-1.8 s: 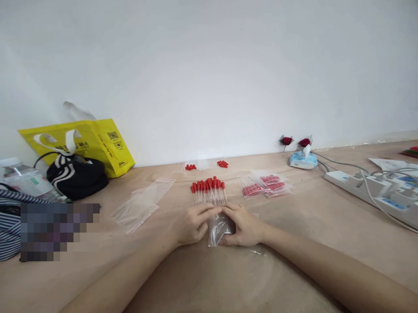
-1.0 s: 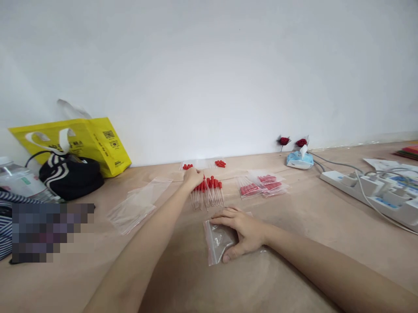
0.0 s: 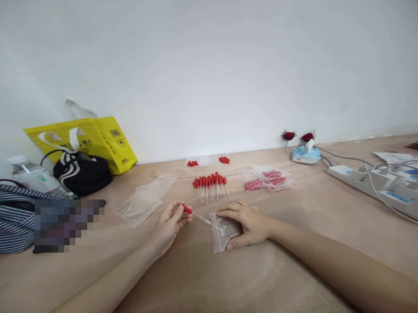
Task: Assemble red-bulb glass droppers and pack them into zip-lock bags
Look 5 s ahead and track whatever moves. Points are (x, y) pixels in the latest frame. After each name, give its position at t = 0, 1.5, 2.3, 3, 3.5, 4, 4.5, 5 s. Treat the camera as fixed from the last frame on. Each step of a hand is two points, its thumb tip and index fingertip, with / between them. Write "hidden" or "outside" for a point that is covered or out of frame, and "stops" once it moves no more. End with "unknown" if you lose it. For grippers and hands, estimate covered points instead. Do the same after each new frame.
clear zip-lock bag: (230, 230) (224, 221) (223, 222) (224, 222) stops
red-bulb glass dropper: (197, 217) (222, 220) (223, 222) (223, 221) (223, 223) (226, 222) stops
red-bulb glass dropper: hidden hidden (214, 184) (183, 214) (216, 221) (223, 216) stops
red-bulb glass dropper: hidden hidden hidden hidden hidden hidden (197, 188) (183, 196)
left hand: (188, 206)/(185, 206) (207, 222)/(208, 209) (217, 167)/(215, 166) (171, 206)/(167, 205) (203, 223)/(200, 221) (200, 192)/(199, 190) (199, 175)/(198, 173) (176, 181)/(177, 182)
right hand: (232, 255)/(215, 215) (240, 243)/(227, 213) (240, 242)/(228, 218) (241, 241)/(229, 217) stops

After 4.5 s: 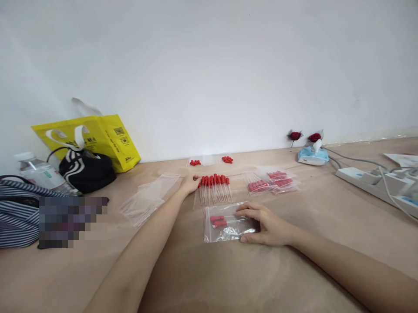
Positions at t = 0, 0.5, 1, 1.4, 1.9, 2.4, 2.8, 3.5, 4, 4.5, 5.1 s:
red-bulb glass dropper: (199, 188) (185, 196) (192, 213) (193, 213) (193, 208) (189, 212) (207, 219) (225, 221) (229, 221) stops
red-bulb glass dropper: (195, 193) (195, 193) (195, 193) (195, 193) (195, 193) (195, 193) (195, 193) (195, 193) (195, 193) (187, 196) (186, 215)
left hand: (201, 175)/(200, 172) (178, 180)/(179, 181) (180, 205)/(178, 202) (179, 208)/(178, 204) (180, 208)/(178, 205) (175, 210)/(174, 206) (196, 220)/(194, 213) (212, 221)/(208, 213) (194, 193)/(192, 191) (193, 179)/(190, 178) (180, 203)/(173, 201)

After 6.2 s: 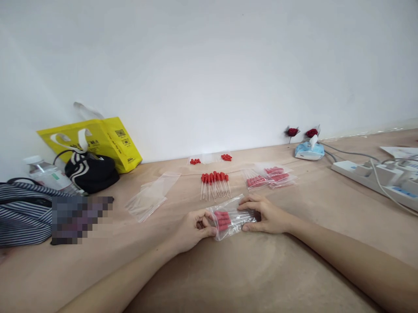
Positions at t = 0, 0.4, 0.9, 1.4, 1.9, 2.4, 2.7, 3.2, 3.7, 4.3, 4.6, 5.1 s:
clear zip-lock bag: (232, 217) (231, 217) (224, 220) (223, 221) (224, 221) (225, 223) (225, 223) (225, 220) (223, 220) (224, 216) stops
red-bulb glass dropper: hidden hidden (201, 187) (193, 198) (181, 217) (188, 216) (190, 217) (196, 228) (201, 221) (220, 217) hidden hidden
left hand: (218, 231)/(216, 226) (214, 230)/(209, 222) (204, 174)/(203, 173) unknown
right hand: (245, 234)/(236, 211) (246, 234)/(237, 211) (242, 241)/(233, 217) (243, 241)/(233, 217) (243, 241)/(233, 217) (243, 240)/(234, 218) (243, 239)/(233, 218) (240, 229)/(234, 217) (243, 228)/(235, 217) (241, 228)/(232, 216) (242, 229)/(233, 210) (243, 231)/(232, 219)

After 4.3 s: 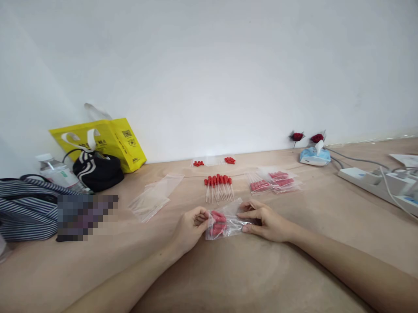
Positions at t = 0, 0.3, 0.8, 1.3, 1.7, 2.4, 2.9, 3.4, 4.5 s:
clear zip-lock bag: (229, 219) (232, 219) (232, 221) (231, 220) (234, 219) (247, 182) (240, 183) stops
clear zip-lock bag: (149, 203) (149, 203) (149, 203) (149, 203) (149, 203) (148, 202) (171, 220) (179, 224) (197, 225)
red-bulb glass dropper: hidden hidden hidden hidden hidden hidden (231, 187) (233, 182) (238, 204)
left hand: (213, 221)/(210, 222) (214, 226)/(219, 219) (211, 229)/(215, 227) (214, 231)/(212, 231) (219, 246)/(226, 238) (171, 211)/(164, 200) (186, 248)/(184, 225) (189, 250)/(199, 226) (208, 240)/(213, 217)
right hand: (244, 233)/(236, 219) (245, 233)/(237, 214) (247, 235)/(235, 222) (244, 209)/(248, 211) (248, 201)/(249, 204) (246, 169)/(243, 169) (229, 182)/(231, 180) (229, 175)/(229, 175) (244, 196)/(248, 193)

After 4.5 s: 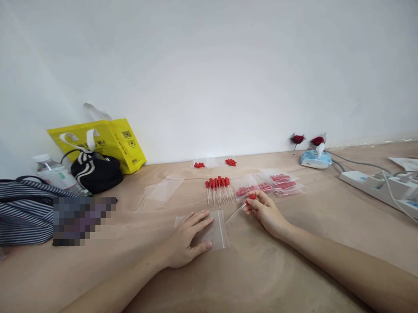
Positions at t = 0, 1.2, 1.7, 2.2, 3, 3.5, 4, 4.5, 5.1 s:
clear zip-lock bag: (201, 230) (203, 229) (207, 230) (207, 230) (213, 228) (214, 227) (216, 227) stops
red-bulb glass dropper: (241, 208) (225, 221) (213, 231) (209, 230) (215, 228) (214, 227) (215, 228) stops
red-bulb glass dropper: hidden hidden hidden (229, 189) (242, 190) (242, 203) (218, 222) (215, 224) (216, 226)
red-bulb glass dropper: hidden hidden hidden hidden hidden hidden hidden (229, 187) (242, 187)
left hand: (211, 245)/(215, 220) (212, 242)/(216, 217) (219, 240)/(221, 214) (196, 242)/(203, 226) (201, 244)/(208, 225) (202, 244)/(209, 225) (204, 244)/(209, 218) (203, 246)/(209, 219) (204, 242)/(214, 226)
right hand: (247, 199)/(250, 196) (232, 221)/(238, 217) (227, 230)/(224, 232) (226, 183)/(224, 184) (246, 175)/(245, 174) (254, 190)/(255, 189) (231, 219)/(231, 221) (224, 179)/(223, 182) (243, 169)/(242, 174)

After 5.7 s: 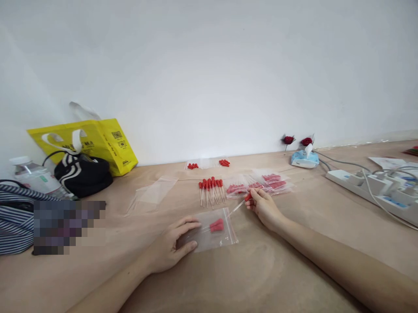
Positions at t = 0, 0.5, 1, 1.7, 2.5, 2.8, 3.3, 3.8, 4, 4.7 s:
red-bulb glass dropper: (210, 230) (211, 230) (212, 230) (213, 239) stops
red-bulb glass dropper: (240, 205) (215, 222) (212, 221) hidden hidden hidden hidden hidden hidden hidden
red-bulb glass dropper: hidden hidden hidden (223, 189) (244, 203) (227, 210) (213, 223) stops
red-bulb glass dropper: hidden hidden hidden hidden (220, 189) (220, 189) (220, 189) (221, 189) (225, 182) (235, 204)
left hand: (195, 243)/(203, 229) (198, 242)/(204, 219) (198, 243)/(205, 221) (198, 245)/(205, 228) (198, 243)/(208, 228) (198, 242)/(204, 216) (198, 242)/(206, 219) (198, 243)/(207, 225) (197, 244)/(208, 225) (197, 242)/(207, 220)
right hand: (249, 187)/(249, 193) (227, 214)/(231, 216) (223, 211)/(226, 219) (221, 182)/(220, 184) (252, 185)/(256, 190) (239, 198)/(242, 201) (228, 195)/(234, 204) (218, 181)/(219, 184) (224, 169)/(226, 175) (247, 188)/(249, 194)

